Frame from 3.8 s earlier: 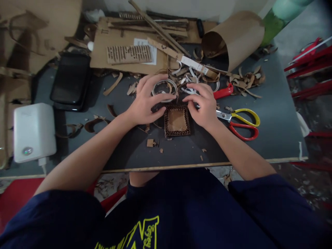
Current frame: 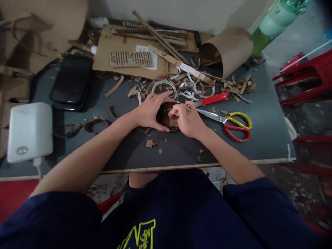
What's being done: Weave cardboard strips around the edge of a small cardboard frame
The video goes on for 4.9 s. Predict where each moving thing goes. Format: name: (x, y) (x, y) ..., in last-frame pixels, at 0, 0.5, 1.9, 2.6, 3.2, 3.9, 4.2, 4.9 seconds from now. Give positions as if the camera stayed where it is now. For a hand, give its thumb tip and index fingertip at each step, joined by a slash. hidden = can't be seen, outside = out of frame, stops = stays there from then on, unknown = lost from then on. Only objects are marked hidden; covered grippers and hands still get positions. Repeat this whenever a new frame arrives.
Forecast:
right hand: (182, 115)/(173, 115) (182, 119)/(175, 117) (173, 124)/(170, 115) (174, 125)/(170, 116) (176, 124)/(174, 115) (179, 123)/(175, 113) (171, 128)/(167, 118) (170, 128)/(171, 117)

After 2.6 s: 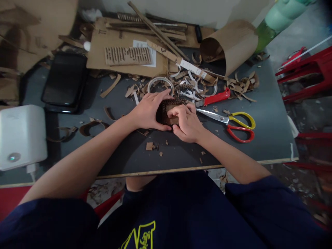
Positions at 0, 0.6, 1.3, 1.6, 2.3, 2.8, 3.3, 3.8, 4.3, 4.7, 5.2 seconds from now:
right hand: (175, 126)/(170, 117) (177, 125)/(175, 116) (180, 124)/(176, 114) (172, 129)/(168, 119) (171, 129)/(171, 118) (173, 128)/(172, 115) (173, 128)/(171, 116) (171, 115)/(171, 118) stops

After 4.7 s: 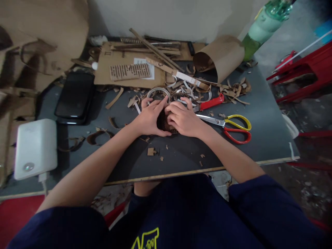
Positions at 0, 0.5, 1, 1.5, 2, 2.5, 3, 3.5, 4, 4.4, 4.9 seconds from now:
corrugated cardboard strip: hidden hidden hidden hidden (181, 91) (183, 89) (181, 102) (187, 112) (172, 118) (173, 115) (173, 114)
scissors with red and yellow handles: (225, 124) (225, 124) (225, 124) (225, 124) (225, 124) (225, 124) (225, 124) (225, 124) (225, 124) (224, 128) (215, 139)
left hand: (170, 137)/(169, 95) (171, 136)/(170, 97) (172, 136)/(171, 98) (172, 137)/(170, 96) (174, 138)/(176, 102) (162, 106)/(157, 87) (160, 106)/(166, 101) (161, 114)/(172, 112) (176, 116)/(172, 116) (174, 114)/(172, 113) (177, 118)/(172, 117)
right hand: (170, 120)/(170, 123) (169, 121)/(170, 125) (169, 122)/(171, 128) (170, 122)/(169, 125) (188, 96)/(183, 96) (189, 88)/(185, 90) (188, 98)/(181, 99) (189, 97)/(185, 96) (210, 110)/(206, 108) (237, 140)/(235, 133) (207, 179)/(210, 158)

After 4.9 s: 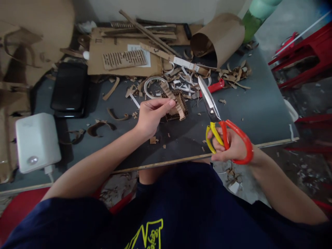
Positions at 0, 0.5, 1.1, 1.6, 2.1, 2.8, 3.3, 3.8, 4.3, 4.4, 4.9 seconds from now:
corrugated cardboard strip: (173, 100) (171, 98) (166, 94) (166, 94) (166, 97) (166, 97) (167, 98) (166, 96) (172, 104) (174, 103) (170, 102)
scissors with red and yellow handles: (217, 121) (200, 125) (190, 125) (190, 127) (193, 131) (188, 128) (187, 127) (189, 128) (194, 126) (194, 126) (192, 124)
left hand: (178, 102)/(173, 103) (173, 96)/(168, 100) (170, 94)/(167, 98) (171, 95)/(168, 99) (163, 88)/(159, 98) (171, 91)/(162, 100) (167, 94)/(162, 101) (170, 95)/(166, 103) (169, 94)/(165, 99) stops
right hand: (211, 161)/(212, 142) (203, 161)/(196, 140) (183, 150)/(195, 140) (185, 138)/(193, 143) (188, 145)/(196, 147) (180, 137)/(191, 145) (176, 135)/(196, 144) (180, 132)/(197, 146) (187, 137)/(201, 144) (188, 135)/(198, 144) (181, 133)/(198, 141)

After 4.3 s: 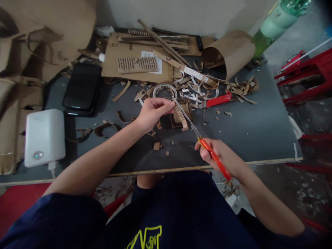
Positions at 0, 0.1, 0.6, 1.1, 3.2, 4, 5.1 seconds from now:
corrugated cardboard strip: (179, 114) (181, 112) (178, 111) (163, 101) (170, 107) (172, 104) (173, 102)
scissors with red and yellow handles: (199, 138) (199, 137) (197, 135) (186, 124) (209, 136) (206, 138) (203, 134)
left hand: (177, 104)/(173, 108) (178, 105)/(174, 109) (175, 104)/(174, 108) (165, 90)/(164, 98) (174, 106)/(173, 107) (180, 108)/(173, 112) (178, 106)/(171, 108)
right hand: (192, 149)/(204, 156) (193, 147)/(202, 156) (186, 144)/(201, 153) (177, 129)/(189, 142) (205, 150)/(207, 146) (199, 155)/(205, 150) (196, 149)/(201, 146)

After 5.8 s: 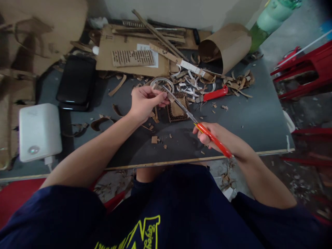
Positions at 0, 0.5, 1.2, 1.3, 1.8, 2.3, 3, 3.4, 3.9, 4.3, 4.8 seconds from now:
corrugated cardboard strip: (165, 91) (166, 92) (162, 93) (161, 91) (159, 85) (156, 90) (158, 88) (160, 88) (163, 88) (163, 88) (160, 87)
left hand: (169, 94)/(164, 97) (170, 97)/(165, 98) (169, 95)/(164, 98) (169, 96)/(165, 99) (167, 94)/(164, 100) (175, 100)/(167, 102) (174, 100)/(167, 105) (173, 101)/(168, 105) (171, 92)/(166, 101) (172, 93)/(166, 101) (174, 91)/(165, 100)
right hand: (193, 133)/(196, 137) (194, 135)/(198, 139) (193, 136)/(197, 138) (193, 136)/(197, 139) (190, 140)/(197, 142) (185, 143)/(195, 135) (188, 142)/(199, 142) (188, 140)/(200, 143) (188, 137)/(202, 143) (188, 138)/(199, 140) (185, 139)/(194, 133)

